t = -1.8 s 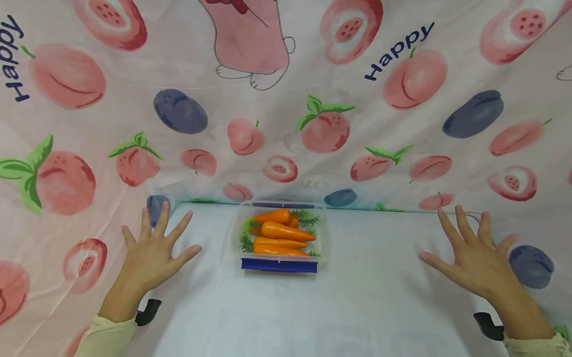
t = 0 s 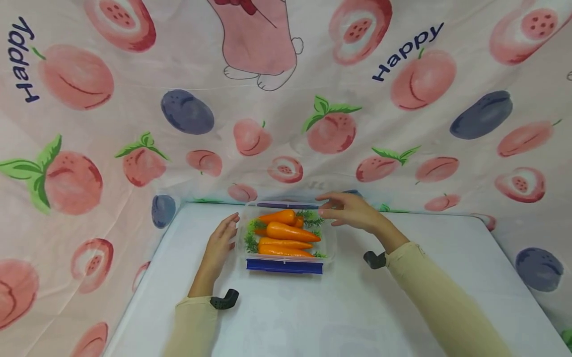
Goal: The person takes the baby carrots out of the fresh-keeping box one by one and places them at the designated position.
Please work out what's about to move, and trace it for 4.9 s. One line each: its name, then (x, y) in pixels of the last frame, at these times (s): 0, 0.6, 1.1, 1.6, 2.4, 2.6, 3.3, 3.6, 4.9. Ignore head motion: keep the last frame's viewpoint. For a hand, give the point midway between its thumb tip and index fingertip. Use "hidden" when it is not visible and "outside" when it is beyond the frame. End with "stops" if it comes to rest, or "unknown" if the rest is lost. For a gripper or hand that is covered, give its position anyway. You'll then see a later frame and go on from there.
orange toy carrot with green leaves: (289, 232) (289, 232) (288, 233) (284, 236) (284, 238) (284, 236) (287, 232) (293, 228) (330, 213)
right hand: (318, 208) (287, 216) (279, 225) (276, 231) (274, 234) (274, 233) (279, 225) (285, 220) (329, 199)

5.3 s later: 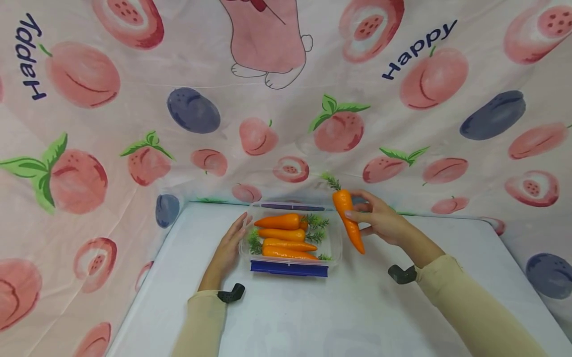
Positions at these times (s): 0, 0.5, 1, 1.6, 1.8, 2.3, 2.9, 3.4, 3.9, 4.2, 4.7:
orange toy carrot with green leaves: (349, 219) (361, 231) (364, 234) (359, 238) (355, 239) (357, 243) (356, 240) (355, 239) (352, 241) (348, 239) (348, 239)
right hand: (346, 204) (358, 210) (361, 215) (360, 220) (359, 222) (358, 227) (357, 230) (354, 230) (355, 231) (359, 232) (361, 229)

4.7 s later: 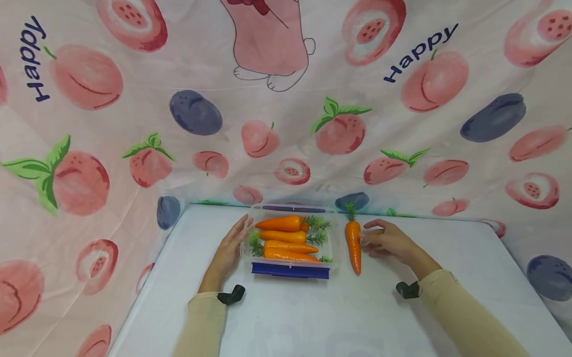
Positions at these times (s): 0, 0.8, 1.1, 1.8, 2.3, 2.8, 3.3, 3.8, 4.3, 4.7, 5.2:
right hand: (362, 231) (358, 224) (347, 223) (318, 228) (300, 235) (284, 245) (277, 251) (276, 252) (280, 252) (279, 251) (282, 247)

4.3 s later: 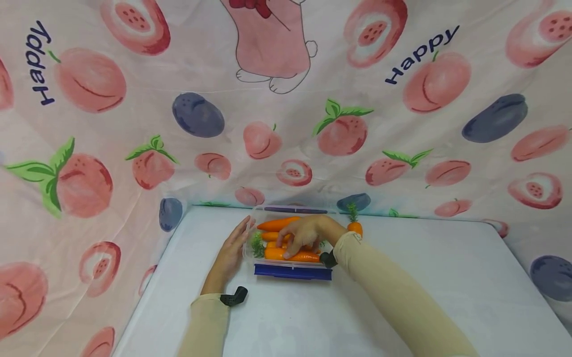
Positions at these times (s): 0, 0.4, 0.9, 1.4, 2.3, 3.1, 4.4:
orange toy carrot with green leaves: (290, 256) (289, 255) (293, 252) (295, 250) (309, 237) (324, 223) (362, 231)
right hand: (282, 253) (282, 252) (284, 248) (288, 241) (304, 226) (323, 205) (364, 210)

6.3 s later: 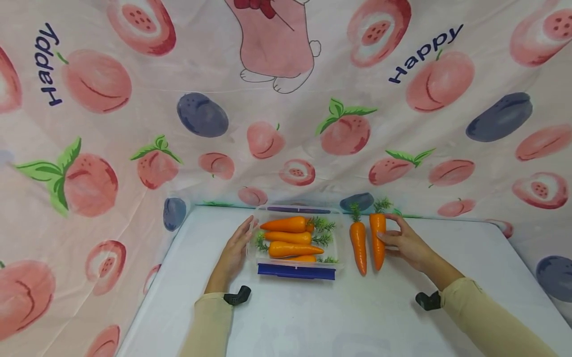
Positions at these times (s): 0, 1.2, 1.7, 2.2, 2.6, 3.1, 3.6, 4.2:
right hand: (380, 223) (378, 228) (377, 229) (374, 230) (373, 231) (373, 232) (376, 229) (379, 217)

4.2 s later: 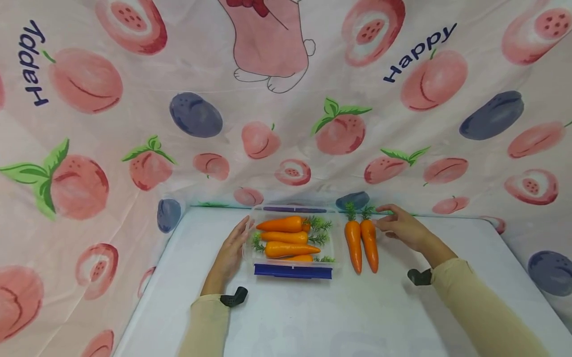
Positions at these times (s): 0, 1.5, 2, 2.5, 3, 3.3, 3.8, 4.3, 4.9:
right hand: (374, 215) (308, 214) (293, 227) (282, 236) (277, 241) (278, 242) (278, 248) (273, 246) (269, 250)

